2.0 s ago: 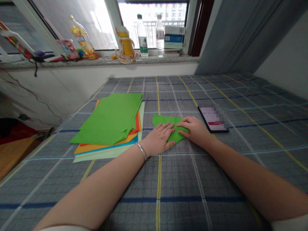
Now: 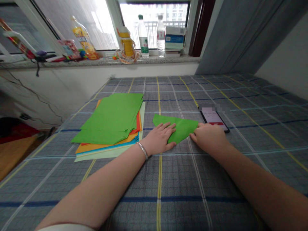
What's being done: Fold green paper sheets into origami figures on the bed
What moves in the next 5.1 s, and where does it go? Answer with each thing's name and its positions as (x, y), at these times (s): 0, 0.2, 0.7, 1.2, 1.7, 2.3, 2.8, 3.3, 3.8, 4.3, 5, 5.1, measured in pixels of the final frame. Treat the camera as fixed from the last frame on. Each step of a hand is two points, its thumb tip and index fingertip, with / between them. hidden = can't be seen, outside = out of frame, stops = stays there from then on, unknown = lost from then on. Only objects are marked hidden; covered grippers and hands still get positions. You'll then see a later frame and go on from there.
folded green origami paper: (177, 128) (177, 128) (178, 128) (177, 126) (178, 124) (179, 124) (178, 124) (179, 125) (180, 125) (180, 122) (179, 117) (176, 111)
left hand: (176, 144)/(175, 131) (175, 145)/(175, 131) (175, 146)/(175, 131) (173, 147)/(172, 142) (177, 138)/(175, 137) (179, 138)/(176, 138) (178, 136)/(177, 137) (173, 131)/(172, 133) (169, 126)/(170, 129) (164, 121)/(164, 124) (158, 115)/(158, 118) (155, 113)/(154, 116)
right hand: (190, 134)/(197, 137) (192, 133)/(198, 135) (188, 140)/(190, 140) (183, 140)/(181, 140) (180, 135)/(181, 137) (179, 138)/(182, 140) (179, 138)/(182, 139) (183, 135)/(186, 136) (188, 132)/(191, 132) (194, 127)/(197, 127) (201, 122)/(204, 123) (203, 119)/(207, 120)

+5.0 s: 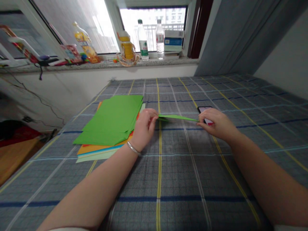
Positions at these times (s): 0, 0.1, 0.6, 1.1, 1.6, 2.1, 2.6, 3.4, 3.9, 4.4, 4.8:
folded green origami paper: (177, 118) (174, 113) (178, 117) (180, 122) (183, 121) (182, 124) (179, 120) (175, 125) (175, 134) stops
left hand: (156, 117)/(157, 119) (153, 114)/(153, 118) (173, 131)/(173, 133) (178, 139)/(178, 135) (178, 138)/(173, 137) (170, 130)/(174, 123) (161, 121)/(164, 122) (160, 123)/(162, 118) (158, 130)/(164, 123) (164, 132)/(164, 125) (172, 140)/(176, 133)
right hand: (199, 123)/(202, 124) (201, 119)/(204, 120) (180, 129)/(182, 126) (179, 131)/(180, 131) (180, 133)/(180, 133) (182, 133)/(181, 132) (189, 123)/(187, 122) (191, 122)/(189, 118) (193, 129)/(190, 129) (191, 130)/(186, 129) (183, 139)/(177, 134)

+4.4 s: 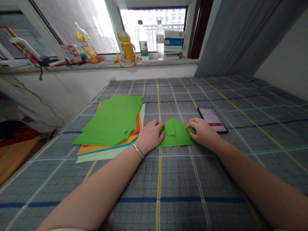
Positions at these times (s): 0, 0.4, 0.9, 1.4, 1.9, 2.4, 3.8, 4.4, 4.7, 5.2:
left hand: (164, 132)/(164, 126) (172, 141)/(176, 133) (175, 150)/(175, 131) (175, 146)/(177, 135) (171, 136)/(169, 136) (169, 133)/(166, 132) (168, 130)/(169, 129) (175, 141)/(178, 127) (174, 144)/(181, 133) (175, 145)/(179, 129)
right hand: (191, 131)/(186, 130) (183, 140)/(177, 135) (183, 146)/(181, 139) (186, 140)/(183, 140) (185, 135)/(184, 136) (183, 131)/(186, 130) (182, 129)/(184, 126) (184, 128)/(184, 125) (187, 126)/(185, 122) (182, 135)/(178, 134)

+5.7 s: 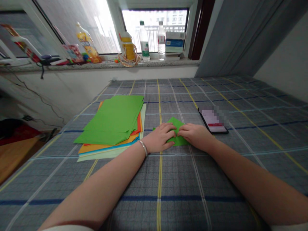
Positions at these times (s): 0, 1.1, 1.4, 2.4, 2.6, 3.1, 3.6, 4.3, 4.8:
left hand: (174, 144)/(175, 139) (175, 143)/(178, 137) (175, 142)/(178, 137) (173, 141)/(177, 137) (171, 139)/(175, 138) (165, 138)/(167, 138) (160, 138)/(161, 139) (152, 135)/(150, 139) (168, 136)/(163, 128)
right hand: (182, 136)/(180, 137) (193, 134)/(193, 138) (201, 134)/(201, 139) (182, 133)/(184, 133) (183, 133)/(184, 132) (183, 133)/(184, 132) (184, 133)/(185, 132) (185, 133)/(186, 132) (185, 131)/(186, 123)

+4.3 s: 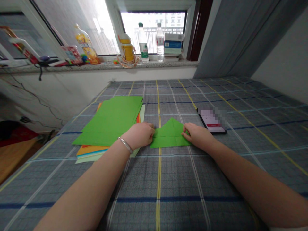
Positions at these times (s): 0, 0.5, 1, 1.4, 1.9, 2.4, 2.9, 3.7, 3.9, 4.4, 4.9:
folded green origami paper: (173, 135) (174, 135) (175, 131) (176, 124) (173, 132) (177, 131) (180, 131) (177, 130) (176, 131) (170, 138) (174, 137)
left hand: (151, 136)/(149, 139) (167, 136)/(161, 129) (162, 130)/(161, 127) (158, 122)/(159, 121) (162, 136)/(168, 132) (174, 147)/(175, 133) (173, 144)/(178, 138) (161, 133)/(161, 133) (159, 131)/(161, 131) (161, 132)/(169, 130) (180, 158)/(174, 133)
right hand: (184, 134)/(185, 132) (184, 131)/(184, 123) (186, 129)/(190, 129) (190, 127)/(190, 129) (182, 141)/(182, 137) (184, 131)/(183, 123) (190, 127)/(188, 122) (189, 129)/(181, 122) (188, 130)/(181, 124) (184, 141)/(180, 141) (186, 141)/(179, 134)

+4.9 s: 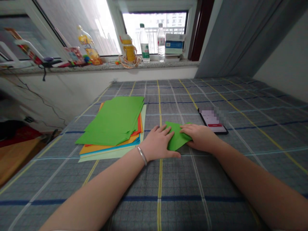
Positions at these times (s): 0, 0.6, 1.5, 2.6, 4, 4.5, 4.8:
folded green origami paper: (176, 137) (177, 131) (176, 130) (174, 130) (170, 131) (173, 129) (174, 129)
left hand: (181, 157)/(175, 132) (168, 143)/(176, 137) (169, 135)/(164, 136) (164, 131)/(166, 129) (154, 137)/(159, 130) (165, 138)/(173, 136) (170, 137)/(174, 136)
right hand: (187, 141)/(180, 134) (188, 140)/(186, 138) (184, 133)/(185, 133) (183, 131)/(181, 127) (179, 140)/(172, 139) (179, 139)/(172, 139) (181, 137)/(178, 135)

